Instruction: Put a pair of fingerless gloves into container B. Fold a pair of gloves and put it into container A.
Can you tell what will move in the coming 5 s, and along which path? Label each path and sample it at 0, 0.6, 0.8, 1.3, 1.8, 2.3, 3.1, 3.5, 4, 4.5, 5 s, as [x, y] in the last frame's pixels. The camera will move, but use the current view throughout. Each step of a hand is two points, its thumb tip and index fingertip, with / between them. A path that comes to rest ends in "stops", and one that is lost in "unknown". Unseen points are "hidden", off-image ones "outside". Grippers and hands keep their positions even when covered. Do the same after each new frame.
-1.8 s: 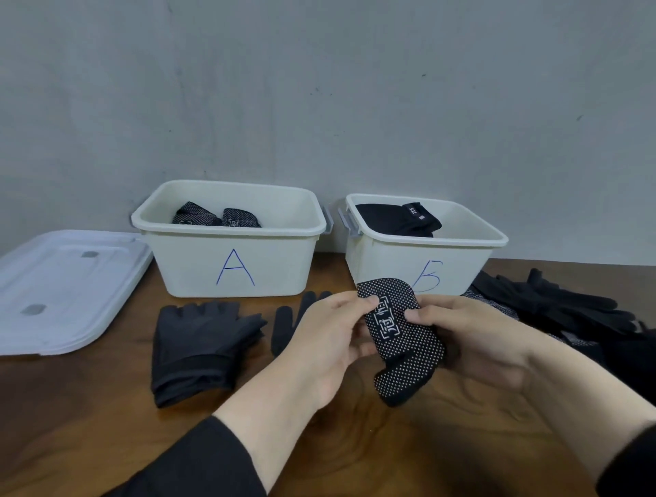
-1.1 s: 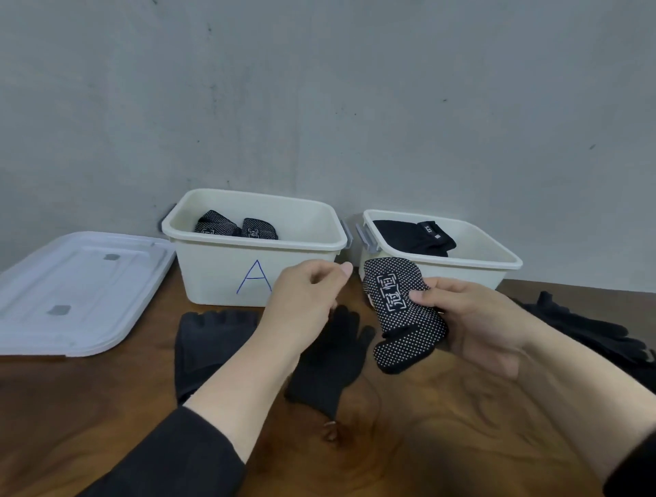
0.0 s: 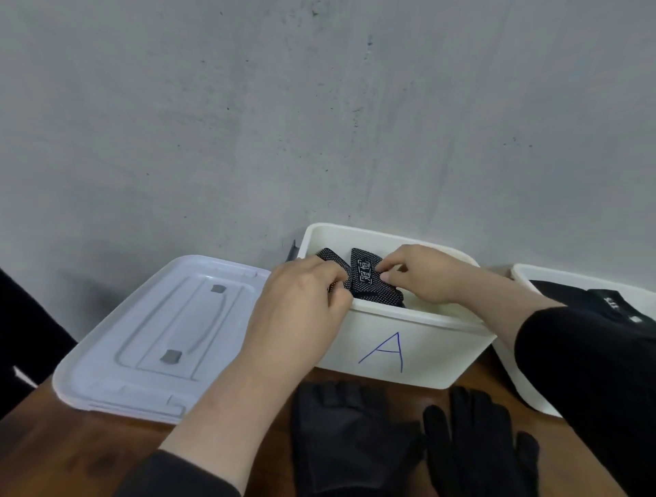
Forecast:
left hand: [334, 284]/[343, 285] [510, 359]/[497, 341] outside outside outside outside [648, 417]/[629, 406] outside outside/[642, 491] outside outside
right hand: [381, 275]/[376, 270] [623, 421]/[581, 424] outside outside outside outside outside outside outside outside outside

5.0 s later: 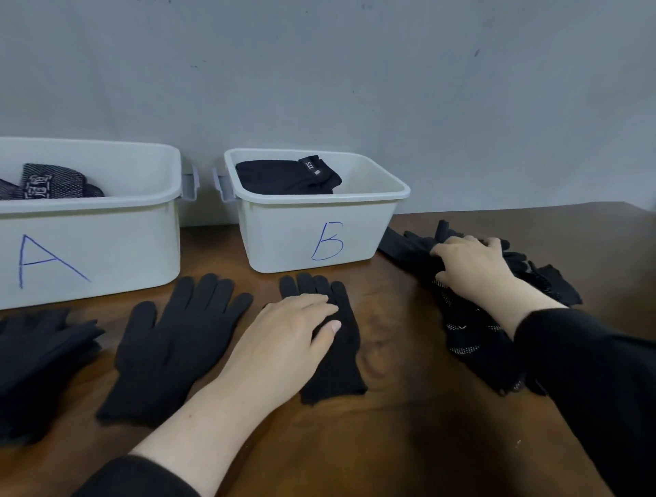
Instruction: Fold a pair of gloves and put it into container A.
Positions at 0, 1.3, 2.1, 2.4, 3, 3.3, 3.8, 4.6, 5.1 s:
black glove with dotted palm: [338, 343] [338, 343] [338, 343] [338, 343] [330, 356] [325, 362] [318, 373] [311, 350] [312, 347]
black glove with dotted palm: [428, 256] [364, 310] [315, 334] [330, 337] [335, 348] [329, 345] [315, 354] [310, 336] [312, 335]
left hand: [336, 315]/[340, 292] [247, 305]/[268, 309] [330, 366]/[322, 347] [327, 359]/[328, 360] [324, 394]/[322, 374] [323, 406]/[313, 377] [301, 374]/[311, 373] [291, 359]/[308, 340] [310, 363]/[309, 323]
right hand: [439, 272]/[433, 256] [383, 235]/[380, 238] [337, 367]/[331, 363] [372, 330]/[355, 328] [349, 393]/[342, 380] [346, 390]/[342, 377] [331, 407]/[327, 372] [333, 354]/[328, 344] [337, 368]/[324, 339]

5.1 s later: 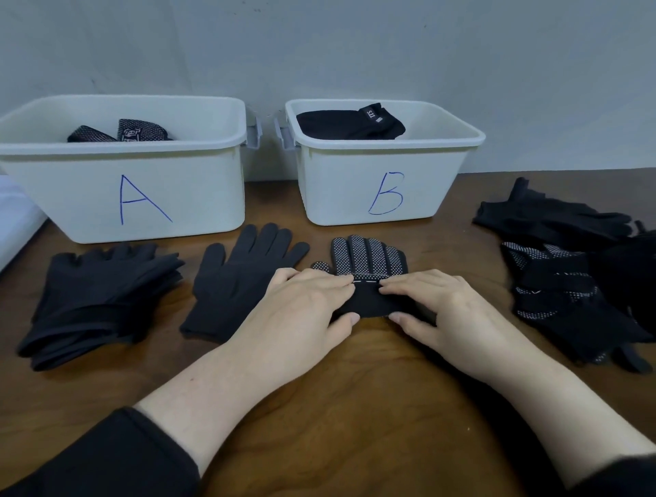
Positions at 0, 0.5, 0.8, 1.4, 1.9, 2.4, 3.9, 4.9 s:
black glove with dotted palm: [367, 285] [371, 295] [376, 281] [378, 285] [374, 261] [337, 249] [87, 137] [89, 129]
black glove with dotted palm: [367, 276] [371, 290] [374, 277] [375, 282] [372, 258] [336, 245] [86, 134] [89, 126]
left hand: [363, 308]/[363, 272] [360, 301]/[366, 272] [343, 269]/[342, 237] [354, 292]/[367, 272] [298, 231]/[297, 219] [315, 225]/[330, 219] outside [318, 235]/[333, 228]
right hand: [390, 317]/[377, 288] [402, 308]/[394, 295] [395, 262]/[390, 265] [362, 275]/[353, 258] [369, 254]/[367, 248] [338, 231]/[330, 228] [87, 121]/[125, 111] [365, 281]/[367, 291]

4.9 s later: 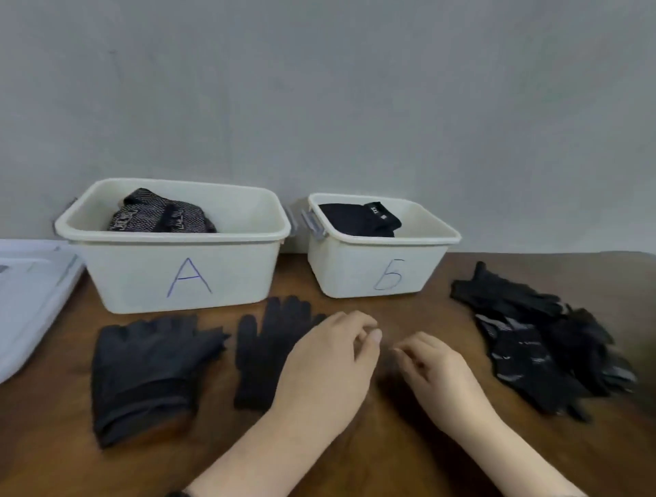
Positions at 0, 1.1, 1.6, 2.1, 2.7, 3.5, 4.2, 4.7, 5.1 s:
black glove with dotted palm: [525, 364] [538, 363] [541, 356] [481, 366] [434, 343] [394, 355] [380, 404] stops
black glove with dotted palm: [269, 350] [269, 350] [269, 350] [269, 350] [269, 350] [269, 350] [269, 350] [289, 342] [370, 356]
left hand: [377, 321]/[381, 313] [453, 357]/[454, 348] [456, 358]/[457, 348] [449, 337]/[460, 341] [357, 314]/[358, 296] [401, 371]/[397, 362] [327, 393]/[305, 371] [296, 369]/[295, 375] [360, 306]/[380, 327]
right hand: [393, 353]/[391, 361] [542, 402]/[532, 376] [556, 373]/[545, 366] [506, 297]/[490, 306] [468, 288]/[464, 292] [437, 379]/[426, 376] [380, 398]/[366, 394] [383, 392]/[372, 385] [390, 347]/[377, 346]

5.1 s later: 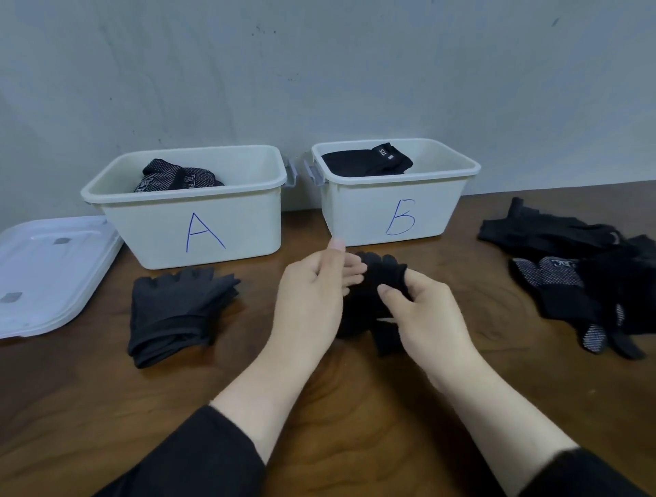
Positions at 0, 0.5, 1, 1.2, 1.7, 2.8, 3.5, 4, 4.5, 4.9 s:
black glove with dotted palm: [387, 336] [387, 336] [387, 336] [387, 336] [387, 336] hidden [392, 316] [385, 306] [382, 303] [381, 301]
black glove with dotted palm: [367, 292] [426, 245] [381, 292] [382, 291] [387, 293] [390, 306] [385, 301] [381, 296] stops
left hand: [335, 236]/[362, 257] [326, 274]/[334, 278] [335, 283]/[343, 285] [381, 313]/[380, 299] [388, 311]/[389, 319] [411, 355]/[405, 352] [396, 361]/[394, 323] [378, 314]/[384, 299] [370, 315]/[380, 308] [375, 329]/[381, 291]
right hand: [381, 280]/[367, 279] [416, 183]/[415, 192] [390, 343]/[380, 323] [416, 311]/[406, 305] [445, 299]/[426, 296] [441, 307]/[431, 311] [409, 335]/[406, 333] [406, 320]/[409, 323] [402, 316]/[390, 311] [404, 327]/[391, 304]

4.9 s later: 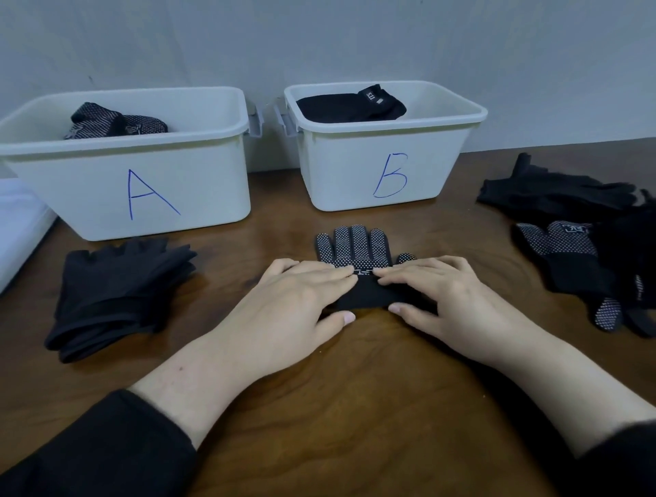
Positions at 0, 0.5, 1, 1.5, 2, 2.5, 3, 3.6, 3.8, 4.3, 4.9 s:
black glove with dotted palm: [364, 277] [364, 284] [367, 272] [376, 274] [364, 242] [342, 241] [282, 109] [168, 134] [173, 134] [160, 141] [160, 131]
black glove with dotted palm: [362, 267] [363, 279] [366, 269] [374, 271] [361, 239] [339, 238] [279, 104] [166, 131] [172, 132] [160, 140] [160, 130]
left hand: [356, 309]/[364, 264] [346, 291]/[356, 272] [340, 268]/[351, 250] [337, 269]/[343, 250] [284, 208]/[296, 215] [294, 192]/[310, 199] [67, 94]/[91, 110] [40, 124]/[52, 126] [40, 125]/[51, 123] [45, 127]/[58, 141] [142, 120]/[172, 132]
right hand: [391, 305]/[377, 279] [387, 295]/[379, 282] [373, 251]/[370, 250] [352, 264]/[347, 247] [352, 226]/[350, 224] [329, 211]/[316, 219] [237, 62]/[250, 90] [138, 122]/[160, 127] [134, 120]/[149, 89] [130, 156]/[135, 127] [225, 139]/[218, 154]

